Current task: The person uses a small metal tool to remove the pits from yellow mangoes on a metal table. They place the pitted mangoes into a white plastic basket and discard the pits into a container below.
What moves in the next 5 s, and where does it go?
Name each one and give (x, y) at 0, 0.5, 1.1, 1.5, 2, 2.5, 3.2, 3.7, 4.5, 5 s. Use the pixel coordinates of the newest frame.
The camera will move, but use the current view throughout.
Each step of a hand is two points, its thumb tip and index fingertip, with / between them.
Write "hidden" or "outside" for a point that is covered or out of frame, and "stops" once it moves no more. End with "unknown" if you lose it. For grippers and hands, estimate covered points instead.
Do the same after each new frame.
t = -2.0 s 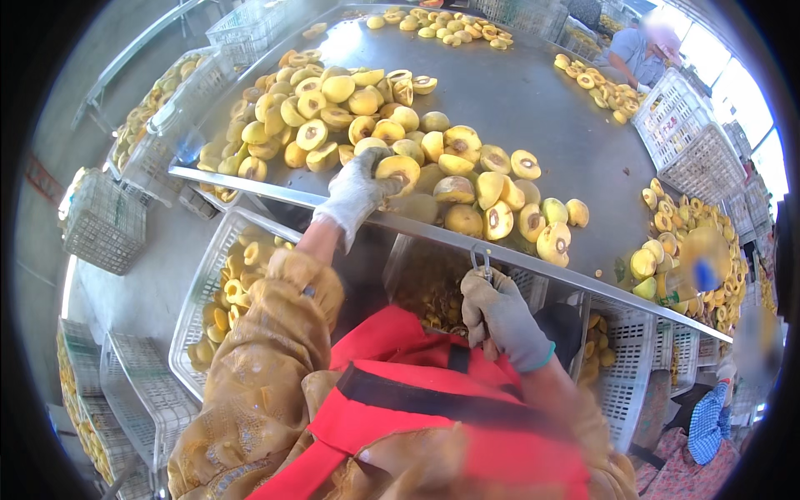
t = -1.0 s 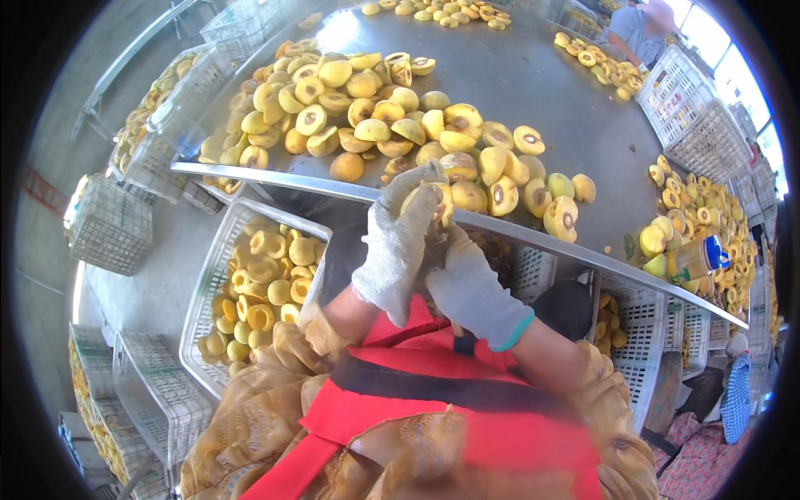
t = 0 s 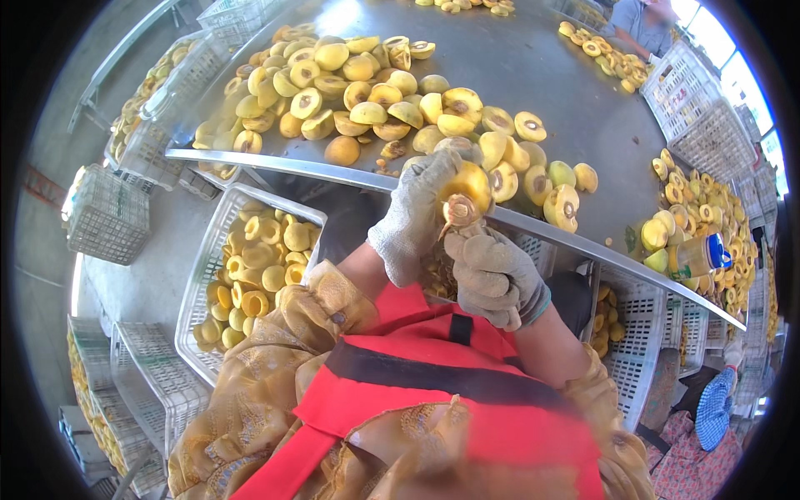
metal loop pitting tool: (465, 229) (532, 233) (518, 218) (469, 202) (462, 207) (448, 222) (429, 241) (430, 236) hidden hidden
brown-blemished mango half: (455, 147) (455, 147) (450, 142) (435, 182) (440, 201) (438, 198) (435, 219) (442, 211) (431, 215) (437, 221)
left hand: (459, 168)/(476, 159) (320, 212)/(320, 178) (450, 157)/(444, 115) (443, 184)/(438, 138) (464, 224)/(441, 163) (445, 192)/(444, 179) (438, 198)/(437, 189) (435, 196)/(442, 180) (433, 200)/(429, 183) (431, 204)/(440, 190)
right hand: (474, 256)/(484, 257) (518, 256)/(526, 269) (495, 239)/(501, 246) (454, 235)/(459, 224) (445, 237)/(437, 205) (427, 265)/(428, 256) (420, 259)/(417, 264) (419, 259)/(416, 261) (419, 267)/(417, 287) (423, 269)/(424, 284)

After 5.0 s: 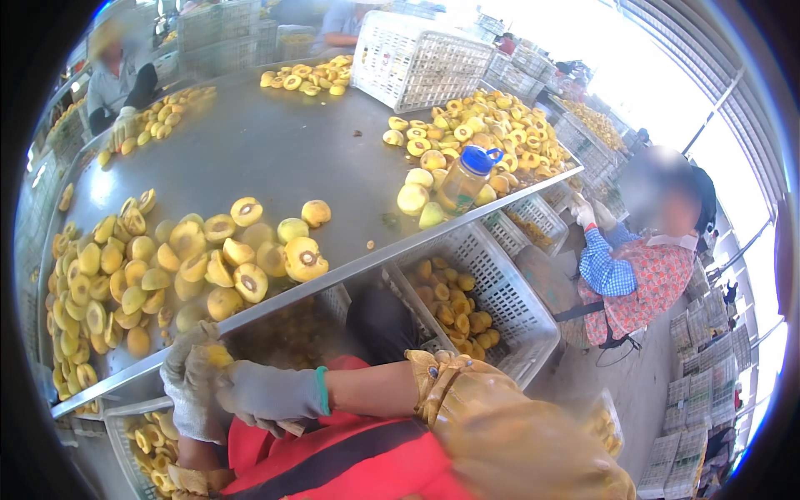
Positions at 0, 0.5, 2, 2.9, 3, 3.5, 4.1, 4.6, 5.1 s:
metal loop pitting tool: hidden hidden (271, 333) (195, 343) (195, 350) (222, 354) (267, 336) (250, 325) (220, 342)
brown-blemished mango half: (216, 356) (243, 342) hidden hidden hidden hidden hidden hidden hidden
orange mango half: (138, 341) (138, 341) (135, 345) (159, 362) (163, 363) (204, 344) hidden hidden hidden
greenish-yellow mango half: (190, 317) (190, 317) (190, 317) (190, 317) (190, 317) (190, 317) (190, 317) (174, 317) (196, 345)
left hand: (199, 350)/(203, 331) (238, 334)/(245, 323) (143, 336)/(135, 340) (148, 346)/(166, 318) (163, 344)/(167, 322) (208, 330)/(219, 313) (170, 345)/(157, 326) (153, 324)/(164, 287) (165, 328)/(184, 309)
right hand: (228, 402)/(240, 410) (247, 389)/(255, 387) (279, 346)/(286, 354) (203, 365)/(208, 359) (201, 367)/(202, 358) (230, 377)/(249, 380) (274, 355)/(284, 357) (249, 344)/(264, 355) (225, 366)/(222, 355)

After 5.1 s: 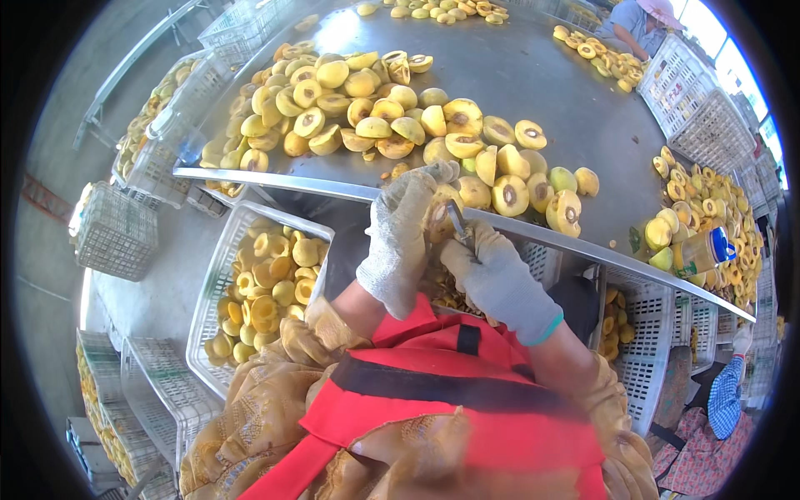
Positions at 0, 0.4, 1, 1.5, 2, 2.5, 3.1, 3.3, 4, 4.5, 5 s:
metal loop pitting tool: (459, 224) (450, 234) (445, 238) (452, 250) (461, 264) (504, 257) (498, 267) (498, 232) (452, 266) (451, 282) (457, 283)
greenish-yellow mango half: (442, 210) (440, 206) hidden hidden (451, 243) (336, 230) hidden hidden hidden hidden hidden
yellow-orange mango half: (395, 147) (395, 147) (395, 147) (395, 147) (395, 147) (395, 147) (396, 140) (419, 163) (419, 248) (438, 249) (454, 241)
brown fruit pit: hidden hidden hidden hidden hidden hidden hidden hidden (419, 248) (438, 257) (459, 267)
left hand: (423, 173)/(449, 172) (435, 192)/(446, 176) (444, 189)/(448, 188) (466, 194)/(461, 202) (467, 205)/(473, 237) (347, 188)/(354, 207) (400, 153)/(396, 129) (420, 181)/(417, 148) (394, 215)/(430, 211) (456, 254)/(455, 218) (438, 202)/(465, 209)
right hand: (449, 247)/(447, 235) (438, 254)/(435, 235) (433, 272)/(428, 250) (432, 268)/(429, 268) (444, 290)/(451, 295) (505, 269)/(508, 281) (496, 285)/(495, 298) (496, 226)/(481, 248) (437, 282)/(440, 288) (432, 293)/(430, 290) (461, 302)/(467, 322)

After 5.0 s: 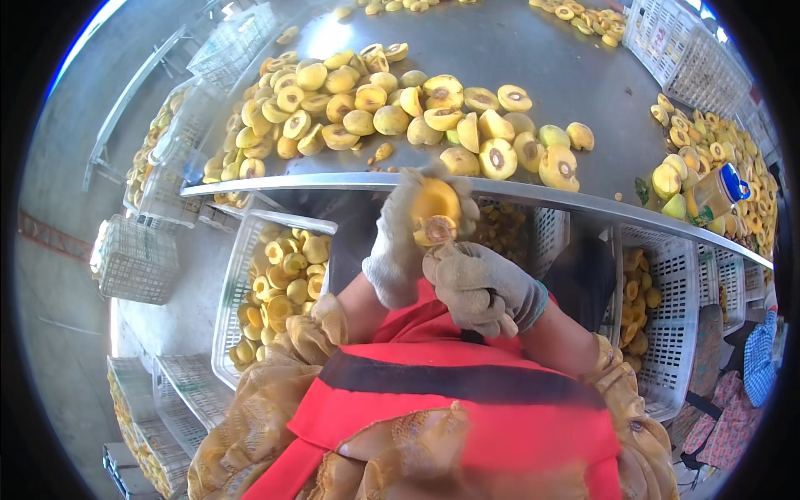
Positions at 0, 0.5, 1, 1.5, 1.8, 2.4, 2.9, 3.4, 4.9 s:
metal loop pitting tool: (439, 247) (471, 233) (495, 235) (457, 215) (444, 232) (452, 250) (453, 244) (487, 227) (447, 240)
yellow mango half: (442, 119) (442, 119) (451, 191) (415, 213) (424, 219) (442, 238) (414, 179) hidden hidden
dull yellow mango half: (424, 131) (424, 131) (424, 131) (424, 131) (424, 131) (424, 131) (424, 131) (427, 130) (448, 206)
left hand: (410, 170)/(444, 175) (409, 134)/(398, 88) (437, 216)/(452, 165) (386, 172)/(420, 172) (419, 192)/(433, 176) (462, 213)/(468, 221) (425, 169)/(413, 149) (428, 142)/(435, 114) (457, 190)/(456, 182)
right hand: (445, 266)/(455, 287) (473, 254)/(483, 269) (491, 191)/(476, 214) (441, 240)/(451, 241) (432, 251)/(434, 232) (448, 283)/(465, 288) (447, 259)/(452, 261) (486, 244)/(481, 221) (435, 258)/(439, 248)

